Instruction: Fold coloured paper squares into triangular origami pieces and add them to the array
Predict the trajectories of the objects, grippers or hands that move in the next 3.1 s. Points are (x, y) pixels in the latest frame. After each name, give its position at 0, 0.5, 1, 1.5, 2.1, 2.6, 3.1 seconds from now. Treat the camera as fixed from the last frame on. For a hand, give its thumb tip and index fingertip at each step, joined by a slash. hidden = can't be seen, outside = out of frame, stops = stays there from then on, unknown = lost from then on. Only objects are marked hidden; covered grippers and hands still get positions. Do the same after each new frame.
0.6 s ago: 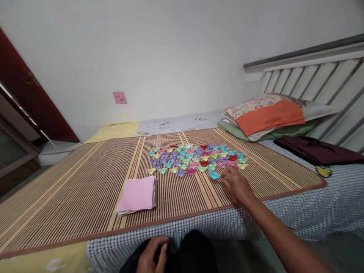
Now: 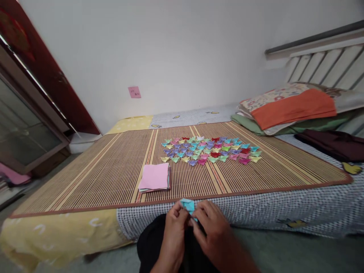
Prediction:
turquoise origami piece: (188, 206) (196, 220) (196, 220) (195, 221) (198, 228) (195, 232) (193, 221)
left hand: (193, 205)/(192, 210) (196, 216)/(193, 222) (196, 218)/(192, 223) (195, 214)/(194, 219) (197, 222)/(198, 222) (194, 223)/(201, 228) (189, 215)/(195, 215)
right hand: (198, 216)/(194, 221) (198, 215)/(197, 219) (199, 216)/(201, 222) (197, 213)/(199, 221) (198, 215)/(195, 219) (196, 218)/(199, 227) (201, 215)/(199, 216)

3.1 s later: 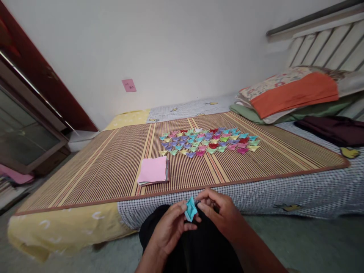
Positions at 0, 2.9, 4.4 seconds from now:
turquoise origami piece: (191, 210) (232, 152) (231, 156)
left hand: (187, 205)/(193, 205) (169, 212)/(170, 211) (170, 211)/(171, 211)

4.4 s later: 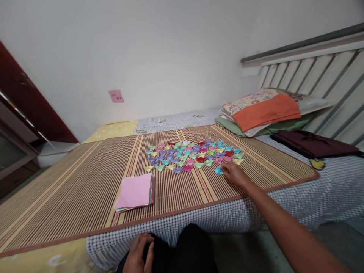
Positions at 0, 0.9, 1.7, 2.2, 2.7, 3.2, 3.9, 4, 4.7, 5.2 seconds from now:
pink paper square: (134, 191) (134, 191) (134, 191) (139, 187) (148, 176) (143, 245) (155, 253) (155, 252) (155, 242) (155, 236)
left hand: (154, 243)/(155, 242) (152, 244)/(154, 243) (154, 245)/(159, 245) (143, 251)/(150, 249) (139, 252)/(145, 252) (141, 247)/(149, 233) (137, 253)/(146, 240) (133, 249)/(141, 246) (134, 250)/(136, 257) (133, 257)/(131, 271)
right hand: (220, 170)/(220, 165) (220, 169)/(222, 164) (155, 198)/(153, 198) (127, 205)/(129, 197) (156, 177)/(155, 179) outside (173, 236)/(168, 230) (174, 235)/(169, 230) (178, 233)/(183, 241) (180, 234)/(184, 240)

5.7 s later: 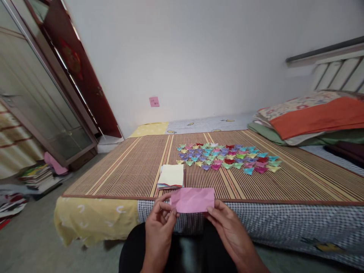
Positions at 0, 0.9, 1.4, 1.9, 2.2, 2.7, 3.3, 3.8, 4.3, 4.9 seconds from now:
pink paper square: (193, 200) (193, 206) (196, 220) (195, 226) (196, 231) (199, 197) (189, 206) (191, 201) (191, 200) (194, 206)
left hand: (177, 206)/(172, 213) (183, 213)/(184, 208) (185, 214)/(191, 206) (195, 216)/(195, 206) (197, 217)/(191, 216) (193, 214)/(192, 207) (188, 206)/(191, 218) (194, 209)/(198, 207) (192, 206)/(196, 205) (191, 211)/(199, 214)
right hand: (206, 205)/(206, 207) (209, 205)/(211, 211) (207, 210)/(200, 207) (189, 219)/(187, 218) (208, 203)/(202, 212) (208, 204)/(209, 202) (208, 221)/(199, 215) (205, 212)/(205, 220) (198, 216)/(198, 206) (204, 217)/(202, 209)

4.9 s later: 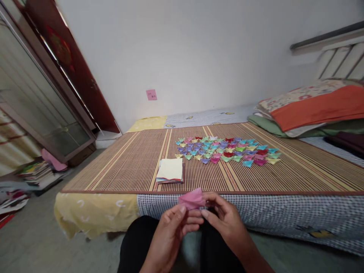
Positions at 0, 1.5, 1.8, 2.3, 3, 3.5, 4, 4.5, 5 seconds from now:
pink paper square: (192, 199) (189, 197) (188, 174) (187, 149) (183, 155) (184, 153) (182, 152) (181, 149) (185, 149)
left hand: (189, 205)/(197, 207) (188, 199)/(192, 197) (189, 175)/(191, 173) (187, 147)/(188, 148) (180, 150)/(182, 151) (181, 147)/(181, 145) (182, 152)/(181, 145) (181, 149)/(182, 147) (181, 148)/(182, 145)
right hand: (203, 209)/(200, 202) (199, 202)/(197, 197) (190, 175)/(189, 175) (191, 145)/(192, 151) (184, 154)/(184, 155) (186, 147)/(185, 151) (190, 147)/(185, 147) (191, 142)/(189, 142) (189, 143)/(190, 148)

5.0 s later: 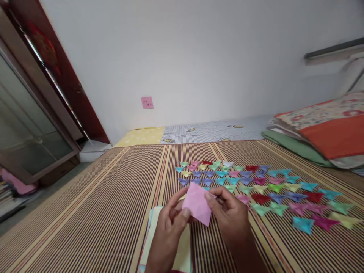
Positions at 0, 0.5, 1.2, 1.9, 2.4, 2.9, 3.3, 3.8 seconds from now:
pink paper square: (197, 203) (201, 214) (192, 213) (191, 211) (187, 210) (186, 211) stops
left hand: (192, 205)/(190, 189) (200, 211)/(202, 220) (187, 203)/(190, 211) (183, 208)/(184, 191) (171, 196)/(183, 198) (174, 203)/(183, 201) (173, 202)/(183, 202) (185, 205)/(182, 209)
right hand: (205, 193)/(206, 199) (200, 199)/(198, 207) (195, 201)/(198, 210) (196, 199)/(196, 196) (194, 209)/(190, 207) (194, 207)/(190, 210) (192, 208)/(188, 211) (189, 203)/(192, 212)

